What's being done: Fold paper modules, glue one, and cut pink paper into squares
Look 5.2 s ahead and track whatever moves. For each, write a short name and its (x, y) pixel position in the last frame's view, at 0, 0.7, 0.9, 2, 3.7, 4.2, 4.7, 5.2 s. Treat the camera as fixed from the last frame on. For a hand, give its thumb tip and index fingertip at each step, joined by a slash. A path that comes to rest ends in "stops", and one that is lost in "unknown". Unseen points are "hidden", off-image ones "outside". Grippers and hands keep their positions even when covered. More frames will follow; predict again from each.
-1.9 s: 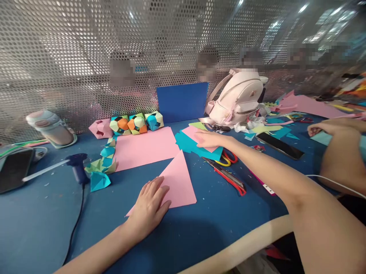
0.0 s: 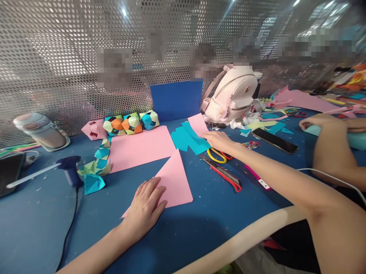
turquoise paper strip: (194, 141) (194, 141) (194, 141) (195, 138) hidden (200, 127) stops
right hand: (209, 139)/(200, 138) (191, 150)/(192, 139) (193, 144)/(193, 138) (209, 154)/(195, 141) unknown

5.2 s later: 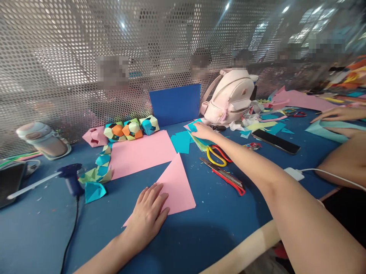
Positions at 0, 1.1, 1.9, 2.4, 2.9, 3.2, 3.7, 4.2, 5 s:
pink square paper with diagonal crease: (173, 190) (171, 197) (155, 186) (160, 190) (161, 191) (161, 199) (157, 228) (155, 216) (158, 203)
left hand: (165, 206)/(169, 197) (164, 223)/(160, 190) (127, 192)/(133, 185) (132, 196)/(132, 192) (124, 196)/(127, 194) (112, 194)/(118, 188) (99, 195)/(103, 188) (95, 193)/(95, 192) (119, 195)/(122, 191)
right hand: (191, 133)/(193, 128) (179, 162)/(174, 160) (171, 180)/(170, 170) (173, 181)/(170, 177) (179, 179)/(177, 180) (176, 187)/(179, 189) (173, 201)/(181, 206) (171, 197)/(176, 202) (172, 187)/(175, 191)

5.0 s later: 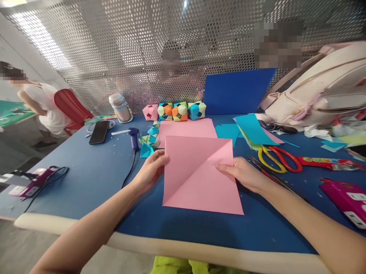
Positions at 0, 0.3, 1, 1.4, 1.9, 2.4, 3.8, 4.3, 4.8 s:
pink square paper with diagonal crease: (199, 173) (201, 172) (193, 188) (188, 190) (188, 175) (191, 173) (190, 178) stops
left hand: (169, 155)/(169, 154) (177, 168)/(174, 160) (166, 168)/(167, 168) (164, 165)/(166, 167) (167, 160)/(166, 159) (173, 180)/(180, 181) (205, 228)/(196, 206) (202, 225)/(194, 201) (202, 221)/(193, 199)
right hand: (214, 166)/(213, 172) (214, 167)/(214, 166) (218, 187)/(208, 187) (222, 196)/(203, 201) (213, 186)/(203, 180) (214, 175)/(205, 174) (213, 192)/(204, 191) stops

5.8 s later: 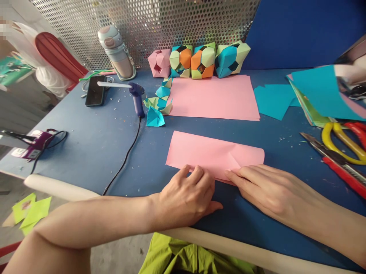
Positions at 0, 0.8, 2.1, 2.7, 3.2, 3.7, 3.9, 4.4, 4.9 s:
left hand: (220, 207)/(210, 184) (219, 202)/(211, 181) (218, 193)/(217, 176) (219, 195)/(220, 175) (223, 200)/(220, 177) (227, 211)/(217, 180) (228, 215)/(218, 178) (228, 222)/(215, 181) (227, 218)/(215, 180)
right hand: (244, 181)/(228, 177) (251, 183)/(235, 180) (274, 183)/(270, 195) (290, 194)/(281, 207) (263, 187)/(253, 194) (242, 181)/(226, 182) (240, 180)/(219, 174) (231, 173)/(212, 167) (228, 173)/(210, 166)

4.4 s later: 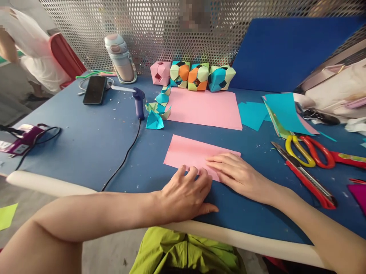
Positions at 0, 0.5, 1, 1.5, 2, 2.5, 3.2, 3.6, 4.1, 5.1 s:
left hand: (218, 212)/(207, 179) (217, 209)/(207, 178) (219, 215)/(206, 180) (219, 217)/(207, 179) (218, 216)/(206, 179) (217, 213)/(207, 178) (217, 214)/(207, 180) (216, 212)/(207, 179) (209, 188)/(199, 181) (189, 153)/(181, 132)
right hand: (220, 171)/(205, 166) (218, 171)/(203, 166) (218, 173)/(201, 162) (199, 160)/(185, 147) (182, 158)/(173, 139) (230, 170)/(224, 143) (167, 148)/(160, 131) (200, 157)/(191, 137) (203, 169)/(196, 149) (213, 171)/(217, 145)

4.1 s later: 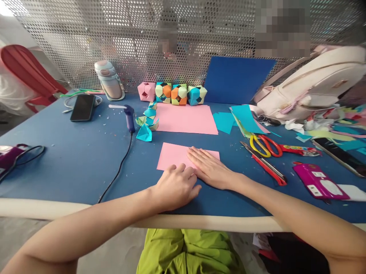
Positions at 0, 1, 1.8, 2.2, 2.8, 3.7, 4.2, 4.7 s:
pink square paper with diagonal crease: (188, 160) (187, 161) (189, 157) (178, 156) (187, 151) stops
left hand: (198, 185)/(190, 181) (179, 158)/(170, 141) (178, 146)/(174, 136) (201, 189)/(208, 155) (187, 171)/(201, 165) (193, 179)/(195, 176) (188, 179)/(193, 178) (188, 178)/(202, 178)
right hand: (192, 170)/(185, 154) (200, 171)/(201, 149) (216, 157)/(217, 159) (203, 158)/(203, 159) (226, 168)/(221, 161) unknown

